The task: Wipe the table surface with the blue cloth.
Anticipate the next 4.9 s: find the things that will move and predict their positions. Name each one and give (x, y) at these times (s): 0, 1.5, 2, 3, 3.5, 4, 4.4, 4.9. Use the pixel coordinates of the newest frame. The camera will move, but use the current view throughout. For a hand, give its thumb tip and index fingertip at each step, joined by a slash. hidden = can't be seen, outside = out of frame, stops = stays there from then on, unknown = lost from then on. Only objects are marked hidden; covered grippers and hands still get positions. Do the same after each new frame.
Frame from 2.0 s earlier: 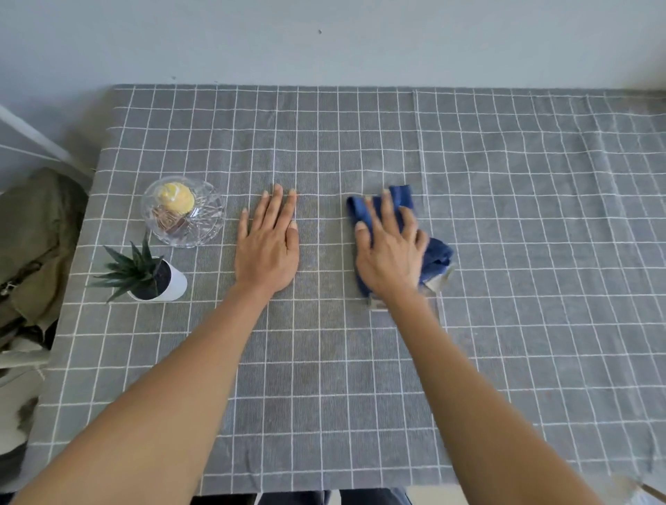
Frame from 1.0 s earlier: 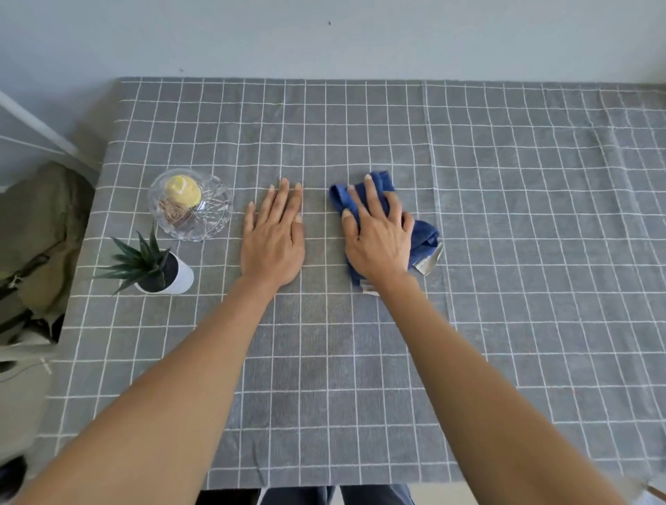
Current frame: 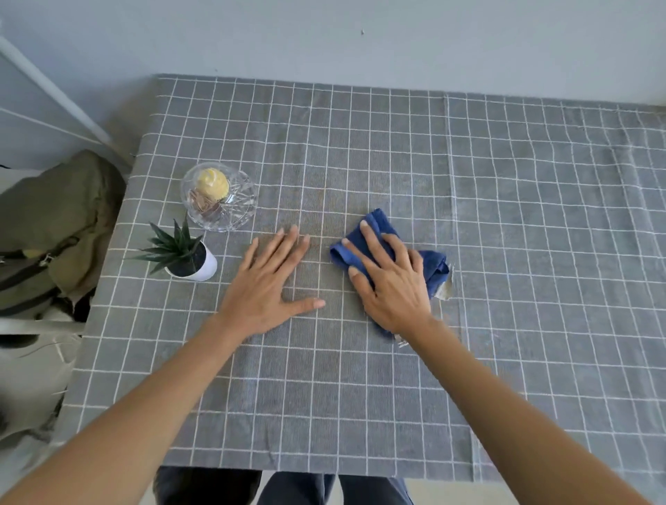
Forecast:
blue cloth: (388, 269) (395, 260) (398, 257) (430, 280) (331, 340) (379, 344) (362, 359) (439, 349)
left hand: (321, 300)/(305, 235) (323, 306)/(301, 234) (323, 307)/(301, 235) (311, 284)/(299, 234) (234, 314)/(235, 277) (233, 315)/(236, 278) (233, 315)/(235, 278) (243, 314)/(239, 276)
right hand: (353, 268)/(348, 240) (362, 254)/(356, 226) (364, 249)/(364, 221) (397, 266)/(403, 236) (297, 351)/(293, 315) (348, 337)/(351, 302) (328, 363)/(323, 327) (406, 337)/(408, 301)

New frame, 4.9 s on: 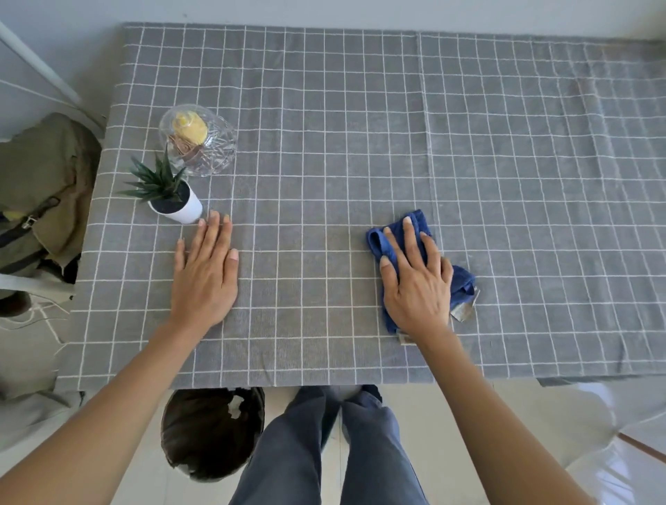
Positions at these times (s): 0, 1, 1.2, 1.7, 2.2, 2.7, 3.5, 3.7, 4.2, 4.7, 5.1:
blue cloth: (417, 270) (458, 242) (456, 245) (447, 251) (465, 246) (473, 238) (464, 293) (451, 298) (446, 298) (487, 303) (486, 306)
left hand: (231, 250)/(225, 217) (364, 232)/(359, 198) (363, 232)/(357, 199) (362, 231)/(357, 198) (361, 231)/(358, 198) (361, 232)/(357, 199) (371, 265)/(366, 228) stops
right hand: (386, 260)/(388, 231) (430, 232)/(428, 205) (421, 235)/(422, 208) (414, 246)/(409, 219) (437, 236)/(434, 208) (445, 222)/(448, 198) (434, 281)/(434, 253) (417, 290)/(419, 260) (411, 297)/(412, 264) (461, 287)/(462, 259) (456, 293)/(454, 265)

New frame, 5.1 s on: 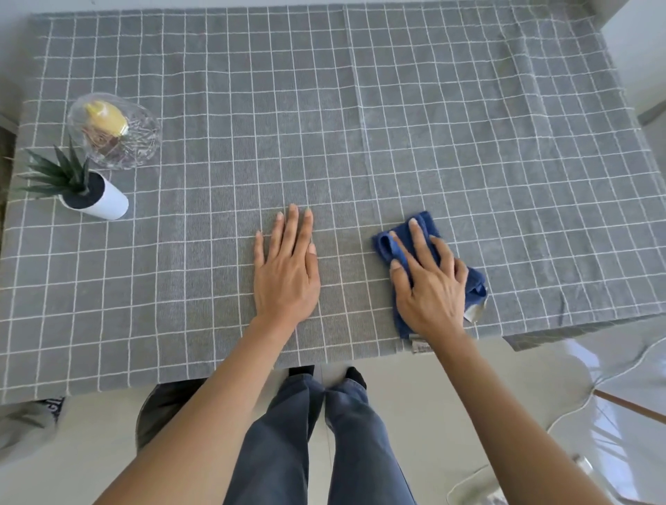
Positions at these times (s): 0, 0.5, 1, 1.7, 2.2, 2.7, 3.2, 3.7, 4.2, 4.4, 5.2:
blue cloth: (427, 274) (403, 252) (380, 203) (362, 164) (419, 157) (360, 154) (419, 146) (379, 159) (392, 152) (371, 161) (398, 149)
left hand: (307, 245)/(301, 210) (307, 246)/(300, 210) (286, 136)/(277, 106) (281, 136)/(275, 107) (281, 138)/(275, 107) (280, 121)/(274, 90) (293, 121)/(280, 91) (331, 190)/(296, 131) stops
right hand: (396, 264)/(395, 237) (372, 236)/(374, 211) (352, 178)/(356, 152) (333, 143)/(337, 120) (391, 137)/(402, 115) (326, 148)/(333, 119) (393, 129)/(400, 105) (351, 156)/(346, 132) (363, 142)/(364, 121) (341, 159)/(339, 134) (365, 141)/(365, 119)

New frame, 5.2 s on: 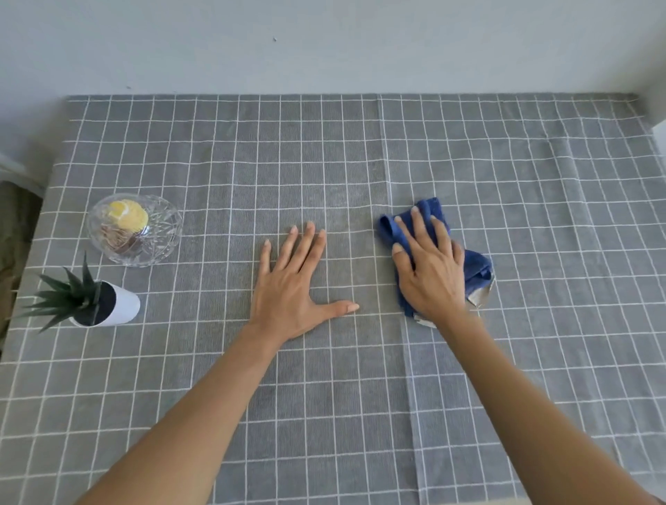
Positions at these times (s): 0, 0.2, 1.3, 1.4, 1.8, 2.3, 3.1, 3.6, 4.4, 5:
blue cloth: (431, 258) (408, 270) (381, 226) (329, 238) (406, 206) (402, 201) (475, 262) (289, 340) (326, 361) (326, 375)
left hand: (356, 304)/(320, 230) (356, 304)/(321, 230) (266, 222)/(264, 189) (266, 223)/(263, 190) (266, 223)/(262, 190) (265, 223)/(261, 190) (263, 227)/(260, 195) (191, 328)/(186, 289) (200, 332)/(190, 293) (224, 326)/(212, 288)
right hand: (395, 247)/(396, 219) (377, 268)/(370, 237) (347, 209)/(357, 183) (300, 231)/(303, 202) (383, 187)/(393, 163) (378, 182)/(389, 160) (451, 242)/(467, 215) (256, 343)/(264, 302) (286, 347)/(303, 306) (297, 357)/(315, 313)

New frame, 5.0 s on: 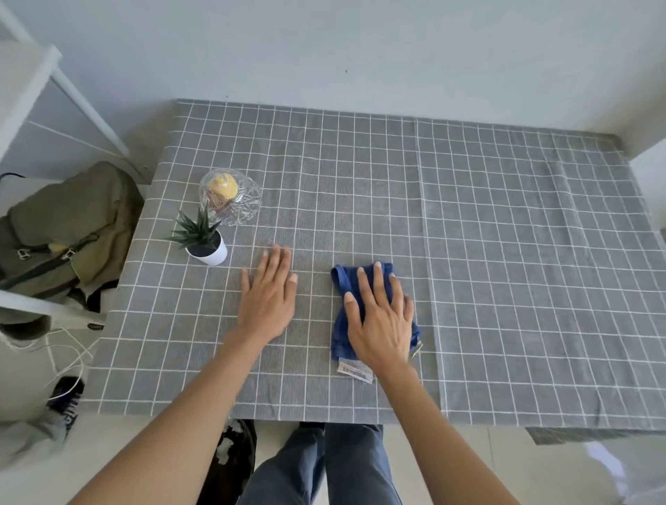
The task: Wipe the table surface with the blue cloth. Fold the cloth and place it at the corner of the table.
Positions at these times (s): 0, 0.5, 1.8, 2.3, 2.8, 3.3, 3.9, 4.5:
blue cloth: (373, 313) (369, 311) (544, 276) outside (641, 357) stops
left hand: (292, 274)/(283, 246) (352, 277)/(341, 251) (507, 237)/(534, 217) outside (609, 318)/(614, 303) (626, 339)/(604, 308) (633, 347)/(604, 311) (577, 313)/(546, 281)
right hand: (352, 296)/(363, 270) (373, 275)/(379, 261) (600, 257)/(606, 241) outside (662, 312)/(651, 304) (651, 336)/(640, 317) (655, 342)/(653, 312) (641, 319)/(637, 297)

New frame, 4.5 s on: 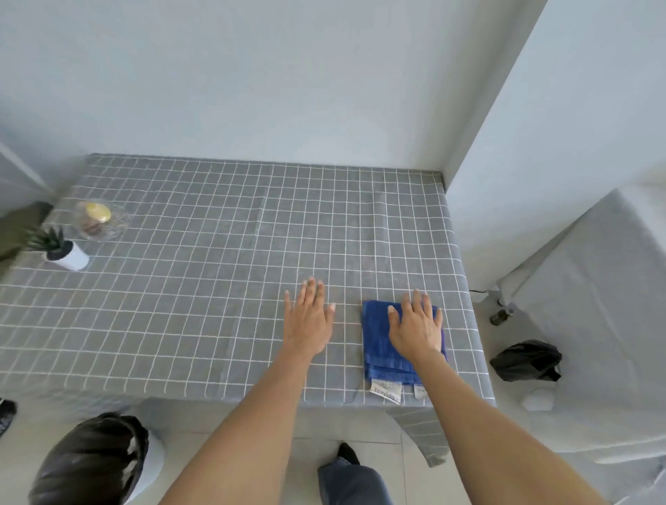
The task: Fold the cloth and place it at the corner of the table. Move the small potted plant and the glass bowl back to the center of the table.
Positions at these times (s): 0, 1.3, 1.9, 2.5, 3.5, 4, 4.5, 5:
small plant in white pot: (60, 250) (60, 250) (60, 250) (71, 253) (112, 226) (190, 206) (226, 203) (238, 201)
glass bowl with yellow ornament: (100, 220) (100, 220) (100, 220) (102, 219) (183, 208) (260, 213) (282, 211) (286, 209)
left hand: (332, 301)/(320, 277) (30, 288)/(0, 271) (76, 251)/(29, 252) (82, 250)/(64, 252) (123, 227)/(98, 218) (198, 212)/(183, 200) (233, 210)/(221, 198) (246, 209)/(235, 196)
right hand: (393, 307)/(407, 292) (93, 232)/(113, 213) (83, 236)/(97, 197) (79, 241)/(92, 200) (160, 222)/(182, 190) (236, 224)/(265, 195) (257, 217)/(290, 194) (261, 214)/(296, 191)

